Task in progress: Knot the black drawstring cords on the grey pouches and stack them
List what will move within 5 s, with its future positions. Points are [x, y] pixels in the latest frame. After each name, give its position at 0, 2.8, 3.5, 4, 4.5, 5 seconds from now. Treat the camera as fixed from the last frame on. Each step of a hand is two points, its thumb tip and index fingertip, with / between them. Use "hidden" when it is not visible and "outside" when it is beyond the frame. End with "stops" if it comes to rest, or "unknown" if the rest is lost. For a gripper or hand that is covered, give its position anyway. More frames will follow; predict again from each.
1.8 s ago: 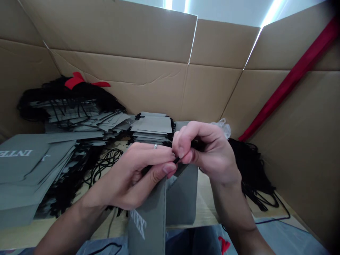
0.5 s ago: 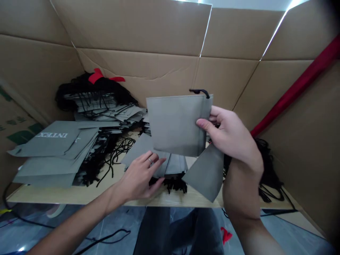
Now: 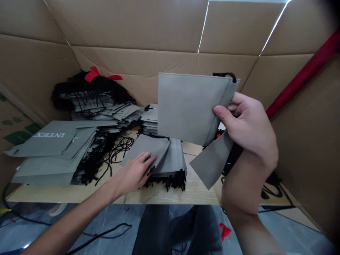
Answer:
grey INTEX drawstring pouch: [194, 108] [193, 123] [190, 109] stops
grey INTEX drawstring pouch: [146, 151] [163, 150] [187, 107] [169, 133] [171, 133] [172, 134]
grey INTEX drawstring pouch: [212, 161] [207, 151] [188, 180] [188, 156] [189, 154] [188, 158]
left hand: [151, 166]/[156, 160] [156, 175]/[163, 173] [185, 124]/[181, 136] [182, 127]/[184, 135] [180, 125]/[180, 142] [183, 132]/[183, 135]
right hand: [207, 106]/[208, 103] [192, 135]/[193, 131] [179, 143]/[180, 141] [189, 123]/[186, 124] [187, 125]/[184, 120] [185, 122]/[191, 116]

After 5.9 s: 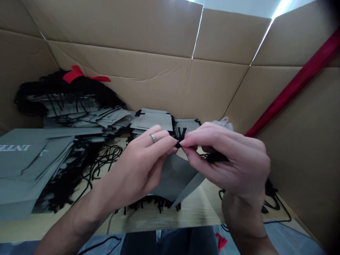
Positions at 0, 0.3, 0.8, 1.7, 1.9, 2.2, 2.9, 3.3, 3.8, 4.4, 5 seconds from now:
grey INTEX drawstring pouch: [169, 178] [165, 181] [164, 185] [164, 181] [162, 181] [163, 181] [163, 183] [163, 183] [159, 185] [162, 184] [156, 191]
grey INTEX drawstring pouch: [190, 188] [189, 193] [193, 202] [187, 197] [180, 188] [186, 199] [181, 188] [181, 189] [193, 213] [178, 190] [190, 214]
left hand: [166, 146]/[173, 160] [175, 147]/[179, 143] [165, 146]/[178, 151] [164, 149]/[180, 150] [166, 152]/[181, 150] [161, 142]/[174, 150] [166, 158]/[173, 157] [172, 160]/[174, 163] [170, 154]/[171, 161] [163, 159]/[172, 158] [167, 155]/[170, 159]
right hand: [187, 143]/[182, 150] [186, 144]/[185, 147] [183, 149]/[182, 151] [185, 146]/[181, 149] [184, 145]/[178, 152] [183, 147]/[180, 149] [185, 145]/[178, 154] [183, 148]/[179, 157] [182, 155]/[181, 155] [178, 148]/[174, 155] [180, 155]/[179, 155]

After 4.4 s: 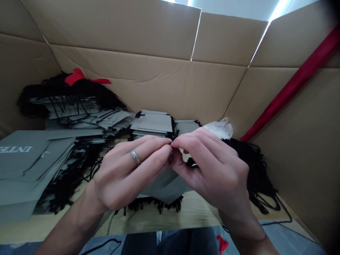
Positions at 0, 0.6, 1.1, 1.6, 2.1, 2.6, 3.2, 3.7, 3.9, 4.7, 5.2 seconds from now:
grey INTEX drawstring pouch: [161, 184] [154, 190] [158, 186] [155, 189] [155, 189] [154, 187] [155, 188] [147, 196] [149, 190] [154, 191] [152, 191]
grey INTEX drawstring pouch: [176, 190] [188, 213] [179, 190] [181, 201] [177, 189] [179, 187] [178, 191] [182, 205] [180, 188] [188, 208] [185, 205]
left hand: [162, 159]/[170, 158] [166, 155]/[168, 159] [165, 154]/[171, 158] [166, 152]/[171, 157] [168, 149]/[175, 151] [175, 147]/[179, 138] [168, 148]/[170, 147] [165, 150]/[169, 150] [177, 152]/[176, 134] [173, 151]/[184, 141] [174, 151]/[181, 142]
right hand: [176, 148]/[172, 155] [178, 156]/[177, 155] [179, 145]/[174, 150] [181, 149]/[179, 153] [182, 143]/[179, 147] [179, 139]/[176, 149] [179, 143]/[178, 150] [178, 147]/[181, 147] [179, 145]/[181, 146] [180, 146]/[183, 148] [180, 145]/[184, 148]

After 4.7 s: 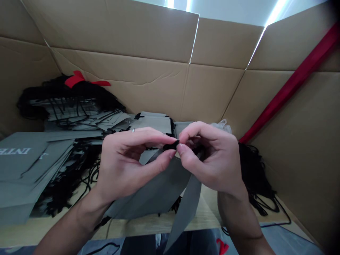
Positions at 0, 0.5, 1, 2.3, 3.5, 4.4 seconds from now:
grey INTEX drawstring pouch: [152, 193] [150, 193] [152, 191] [162, 192] [170, 220] [167, 227]
grey INTEX drawstring pouch: [186, 209] [183, 206] [186, 208] [201, 213] [213, 213] [201, 207]
left hand: [172, 153]/[182, 143] [172, 153]/[179, 144] [175, 154]/[176, 143] [170, 168]/[178, 173] [178, 178]/[162, 196] [178, 171]/[176, 188]
right hand: [178, 147]/[181, 150] [178, 147]/[182, 150] [178, 148]/[179, 141] [172, 178]/[180, 167] [174, 189]/[182, 174] [178, 189]/[180, 170]

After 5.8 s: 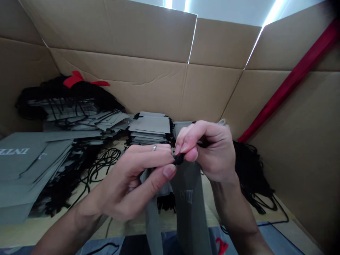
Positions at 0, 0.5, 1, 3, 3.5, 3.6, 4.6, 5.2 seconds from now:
grey INTEX drawstring pouch: [152, 220] [158, 217] [157, 222] [153, 185] [157, 174] [159, 175] [156, 177] [162, 197]
grey INTEX drawstring pouch: [191, 207] [190, 205] [197, 209] [198, 182] [196, 185] [199, 187] [189, 194] [180, 197]
right hand: [180, 160]/[185, 154] [165, 175]/[175, 164] [180, 177]/[181, 153] [178, 143]/[178, 148] [177, 146]/[180, 142] [175, 149]/[178, 140] [179, 148]/[179, 150] [177, 157]/[174, 159]

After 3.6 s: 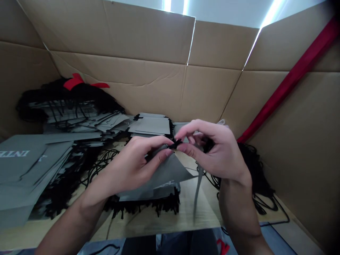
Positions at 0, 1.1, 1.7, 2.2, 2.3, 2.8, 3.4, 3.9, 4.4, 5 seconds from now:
grey INTEX drawstring pouch: [158, 176] [156, 179] [162, 198] [163, 200] [159, 200] [150, 199] [166, 199] [148, 185] [161, 190] [163, 190]
grey INTEX drawstring pouch: [198, 188] [188, 195] [180, 198] [190, 207] [180, 197] [178, 199] [177, 197] [174, 190] [199, 209] [201, 210]
left hand: [169, 151]/[176, 150] [168, 151]/[173, 148] [166, 166]/[165, 166] [167, 159]/[166, 159] [167, 158]/[167, 157] [165, 158]/[166, 157] [165, 156]/[164, 156] [170, 151]/[175, 152] [175, 160]/[182, 171] [171, 167]/[179, 177]
right hand: [175, 150]/[177, 141] [178, 149]/[178, 151] [176, 158]/[173, 160] [175, 158]/[175, 157] [177, 156]/[176, 154] [176, 154]/[176, 153] [174, 152]/[177, 152] [178, 148]/[182, 146] [171, 166]/[176, 162] [165, 173]/[176, 164]

